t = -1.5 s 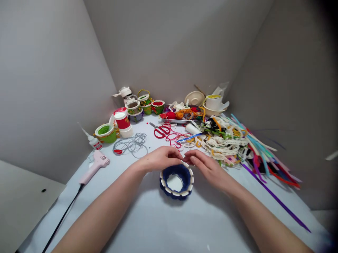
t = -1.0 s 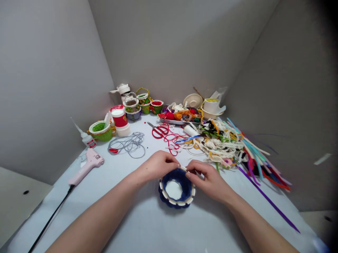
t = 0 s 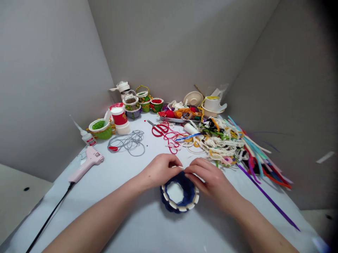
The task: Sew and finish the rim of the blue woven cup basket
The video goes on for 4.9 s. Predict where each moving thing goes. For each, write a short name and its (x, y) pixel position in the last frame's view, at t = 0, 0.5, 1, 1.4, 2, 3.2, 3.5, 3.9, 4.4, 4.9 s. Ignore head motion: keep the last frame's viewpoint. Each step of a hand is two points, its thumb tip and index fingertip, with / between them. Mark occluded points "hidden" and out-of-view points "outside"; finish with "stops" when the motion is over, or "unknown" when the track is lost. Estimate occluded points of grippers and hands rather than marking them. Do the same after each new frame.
right hand: (189, 175)/(186, 176) (194, 171)/(189, 175) (189, 171)/(187, 176) (191, 169)/(192, 174) (196, 169)/(192, 172) (193, 174)/(192, 177) (195, 169)/(191, 173) (195, 173)/(196, 177) (198, 173)/(195, 175) (203, 177)/(199, 179)

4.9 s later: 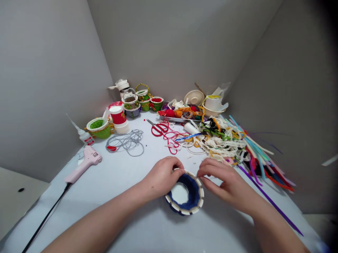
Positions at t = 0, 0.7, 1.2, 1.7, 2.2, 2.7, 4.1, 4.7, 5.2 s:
right hand: (203, 179)/(199, 181) (194, 174)/(193, 181) (197, 177)/(196, 180) (200, 173)/(195, 173) (202, 179)/(198, 180) (198, 173)/(193, 176) (205, 179)/(199, 181) (193, 175)/(191, 180) (200, 175)/(198, 177)

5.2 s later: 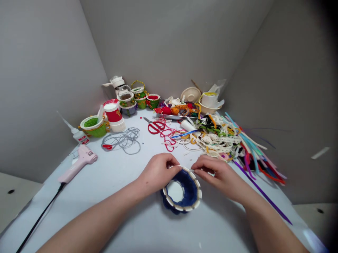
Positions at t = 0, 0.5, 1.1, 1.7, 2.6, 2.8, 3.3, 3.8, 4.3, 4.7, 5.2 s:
left hand: (180, 168)/(179, 170) (178, 167)/(185, 169) (177, 167)/(182, 168) (173, 167)/(177, 168) (178, 168)/(179, 169) (178, 168)/(181, 167) (184, 172)/(186, 175) (182, 169)/(182, 173) (181, 169)/(181, 166) (182, 171)/(179, 172) (185, 173)/(187, 171)
right hand: (196, 170)/(194, 173) (198, 172)/(195, 176) (201, 178)/(196, 180) (193, 172)/(191, 176) (197, 174)/(195, 176) (197, 177)/(192, 178) (199, 177)/(195, 180) (202, 177)/(197, 180) (190, 175)/(188, 179) (193, 174)/(190, 178) (194, 176)/(189, 179)

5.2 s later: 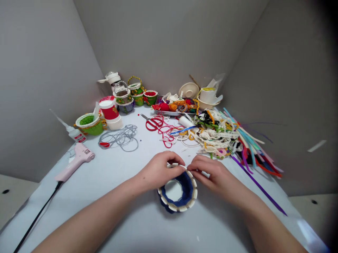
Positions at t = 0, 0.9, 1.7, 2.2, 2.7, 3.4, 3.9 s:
blue woven cup basket: (177, 190) (179, 192) (183, 194) (183, 195) (183, 197) (187, 192) (191, 189)
left hand: (182, 169)/(185, 167) (183, 168)/(182, 169) (181, 168)/(180, 170) (180, 168)/(180, 170) (186, 171)/(186, 173) (182, 166)/(183, 168) (180, 160)/(180, 163)
right hand: (192, 172)/(187, 175) (194, 179)/(189, 180) (198, 172)/(195, 177) (197, 175)/(196, 178) (194, 174)/(193, 178) (190, 170)/(189, 173) (194, 169)/(192, 172)

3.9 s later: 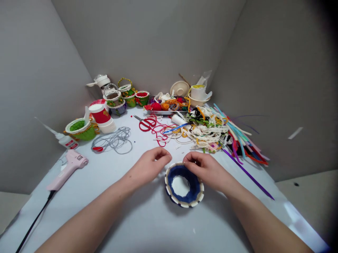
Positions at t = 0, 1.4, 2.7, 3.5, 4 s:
blue woven cup basket: (184, 185) (181, 170) (180, 166) (184, 171) (184, 171)
left hand: (172, 158)/(172, 161) (183, 195)/(173, 140) unknown
right hand: (186, 165)/(184, 168) (189, 152)/(188, 156) (187, 185)/(185, 139) (187, 153)/(187, 154) (187, 155)/(187, 156)

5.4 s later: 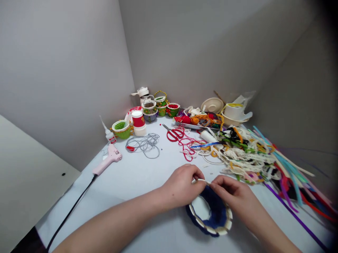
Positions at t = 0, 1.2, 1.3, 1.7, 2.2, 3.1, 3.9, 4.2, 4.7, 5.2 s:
blue woven cup basket: (209, 209) (200, 216) (199, 218) (198, 230) (193, 232) (201, 194) (209, 193) (212, 199) (213, 204) (213, 203)
left hand: (203, 183)/(204, 183) (210, 192)/(209, 191) (212, 196)/(208, 194) (212, 205)/(211, 203) (209, 212)/(209, 210) (208, 180)/(207, 182) (212, 184)/(209, 183) (216, 189)/(210, 188) (218, 192)/(212, 193) (221, 202)/(216, 196)
right hand: (210, 186)/(213, 193) (216, 189)/(208, 182) (216, 194)/(206, 187) (212, 208)/(208, 215) (211, 213)/(205, 220) (216, 185)/(214, 190) (221, 182)/(220, 180) (222, 185)/(221, 188) (225, 191)/(224, 195) (224, 195)/(229, 201)

